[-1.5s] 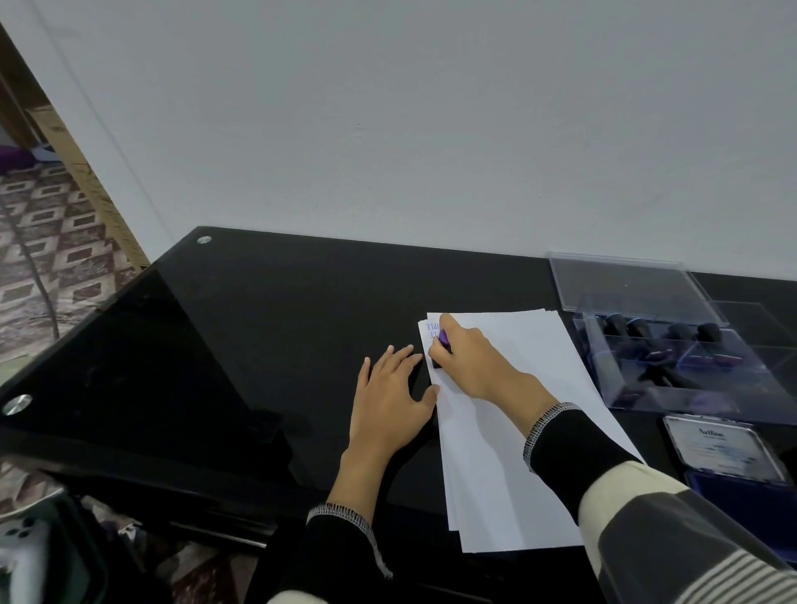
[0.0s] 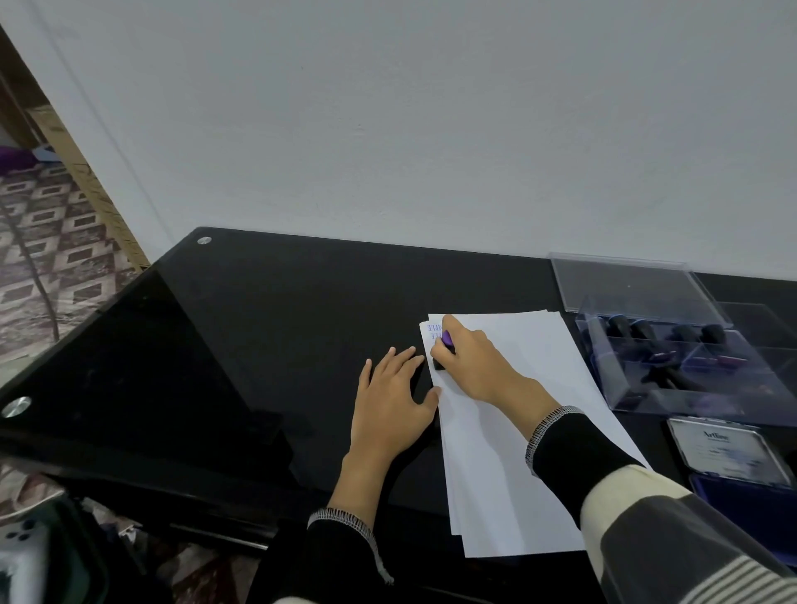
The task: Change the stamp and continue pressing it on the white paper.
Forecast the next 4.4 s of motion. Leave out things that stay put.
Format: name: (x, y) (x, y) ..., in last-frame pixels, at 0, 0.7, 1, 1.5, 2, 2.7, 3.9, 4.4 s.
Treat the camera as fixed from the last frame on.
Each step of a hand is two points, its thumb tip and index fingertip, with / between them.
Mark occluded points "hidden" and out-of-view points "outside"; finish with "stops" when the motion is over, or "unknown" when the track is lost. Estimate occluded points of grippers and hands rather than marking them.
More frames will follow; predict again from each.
black rubber stamp with purple knob: (445, 349) (484, 340) (514, 352) (502, 343) (637, 331) (716, 340) (646, 364) (666, 374)
left hand: (435, 380)/(420, 346) (435, 381)/(423, 350) (435, 380)/(423, 350) (435, 382)/(430, 347) (446, 380)/(453, 363) (617, 420)/(635, 369) (611, 415)/(643, 365) (614, 416)/(634, 363)
right hand: (432, 341)/(439, 340) (485, 324)/(491, 338) (526, 340)/(524, 349) (507, 336)/(502, 341) (625, 335)/(649, 342) (691, 343)/(729, 310) (642, 372)/(648, 354) (613, 370)/(636, 364)

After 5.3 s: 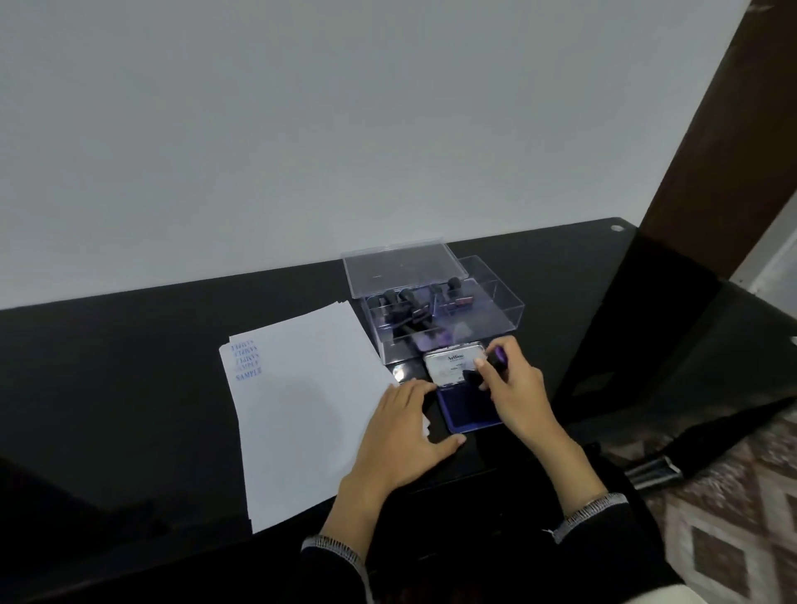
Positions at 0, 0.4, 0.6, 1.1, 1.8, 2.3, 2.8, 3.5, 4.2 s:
black rubber stamp with round purple top: (487, 367) (473, 373) (467, 377) (468, 376) (471, 378) (475, 376) (466, 386) (451, 387) (456, 390)
left hand: (466, 430)/(440, 380) (463, 427)/(439, 380) (463, 427)/(440, 380) (315, 379)/(325, 368) (271, 422)/(254, 388) (276, 414)/(251, 391) stops
right hand: (478, 357)/(486, 359) (460, 371)/(465, 366) (457, 375)/(463, 373) (461, 376)/(466, 375) (462, 376)/(465, 373) (463, 376)/(466, 372) (462, 395)/(453, 382) (452, 403)/(450, 392) (457, 413)/(452, 393)

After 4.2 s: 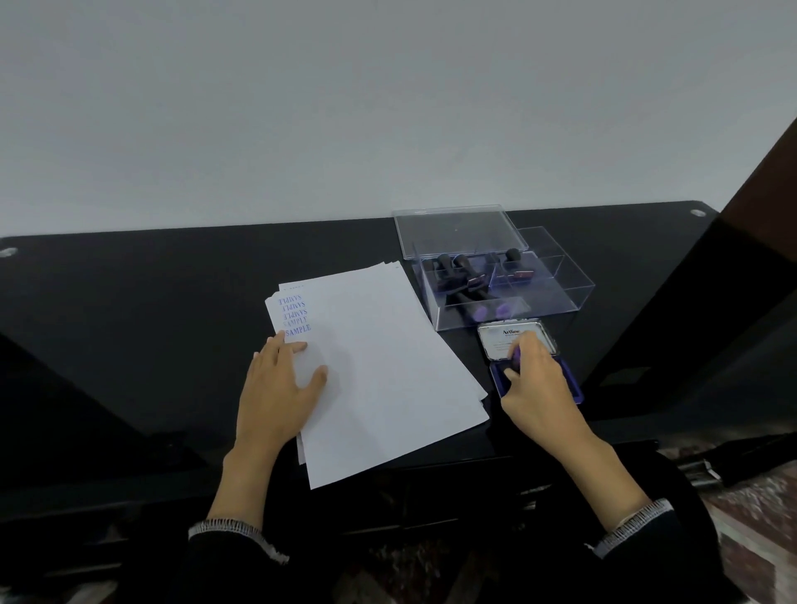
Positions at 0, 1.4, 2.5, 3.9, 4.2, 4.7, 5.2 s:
black rubber stamp with round purple top: (516, 365) (300, 310) (297, 322) stops
left hand: (321, 366)/(301, 345) (287, 352)/(280, 336) (288, 353)/(282, 338) (287, 353)/(275, 336) (287, 353)/(273, 333) (270, 351)/(262, 332) (297, 377)/(273, 325)
right hand: (513, 388)/(513, 367) (286, 314)/(298, 292) (284, 326)/(296, 304) stops

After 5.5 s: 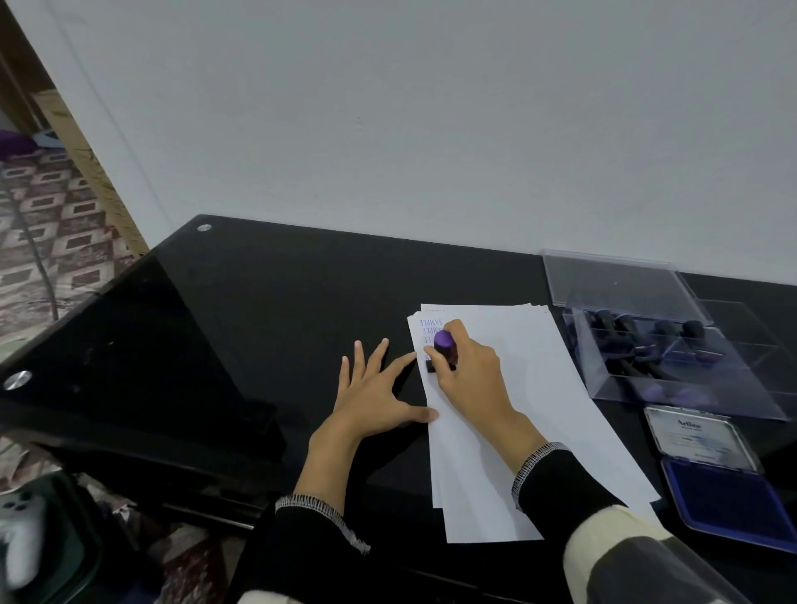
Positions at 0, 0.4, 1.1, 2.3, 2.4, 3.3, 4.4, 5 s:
black rubber stamp with round purple top: (441, 350) (496, 333) (505, 351) outside outside (785, 508) stops
left hand: (433, 409)/(414, 347) (434, 412)/(415, 348) (437, 409)/(413, 347) (724, 530)/(683, 447) (721, 526)/(685, 447) (720, 522)/(682, 442) (460, 400)/(459, 387) (461, 405)/(448, 382)
right hand: (429, 349)/(442, 330) (500, 316)/(505, 324) (501, 340)/(514, 339) (783, 501)/outside (770, 495)/(796, 509) (754, 503)/(778, 501) (756, 507)/(787, 510) (752, 506)/(789, 512)

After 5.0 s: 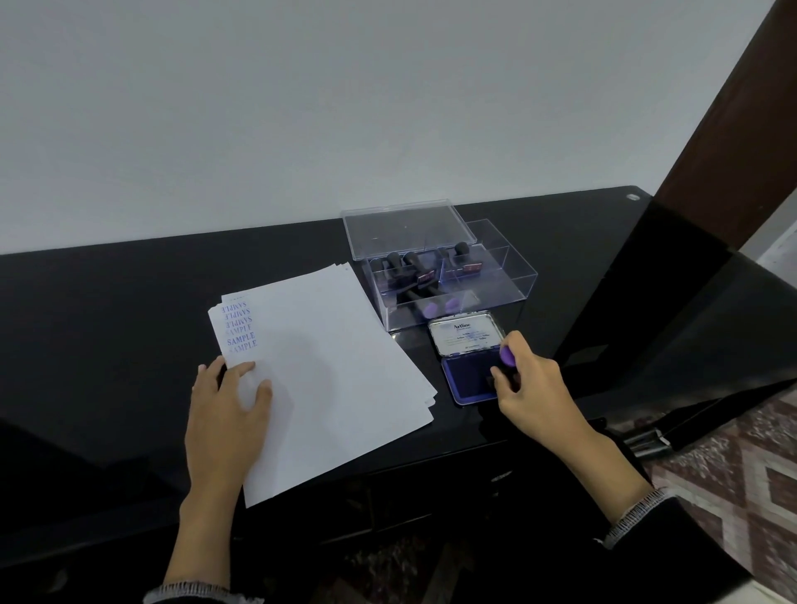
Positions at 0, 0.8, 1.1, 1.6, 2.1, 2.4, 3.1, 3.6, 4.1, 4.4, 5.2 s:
black rubber stamp with round purple top: (506, 365) (506, 367) (464, 361) (343, 362) (304, 334) (255, 328) (241, 339) (238, 340) stops
left hand: (264, 381)/(252, 364) (252, 383)/(242, 366) (235, 386)/(233, 362) (234, 382)/(235, 354) (228, 374)/(226, 351) (229, 373)/(225, 350) (228, 375)/(225, 350) (226, 376)/(226, 352) (229, 375)/(227, 351) (229, 374)/(227, 352) (230, 372)/(215, 350)
right hand: (494, 371)/(507, 365) (495, 372)/(506, 367) (453, 353)/(467, 350) (334, 363)/(341, 357) (300, 337)/(304, 328) (244, 325)/(255, 318) (226, 340)/(241, 325) (222, 343)/(235, 322) (220, 345)/(233, 324) (219, 348)/(230, 322) (220, 343)/(228, 319)

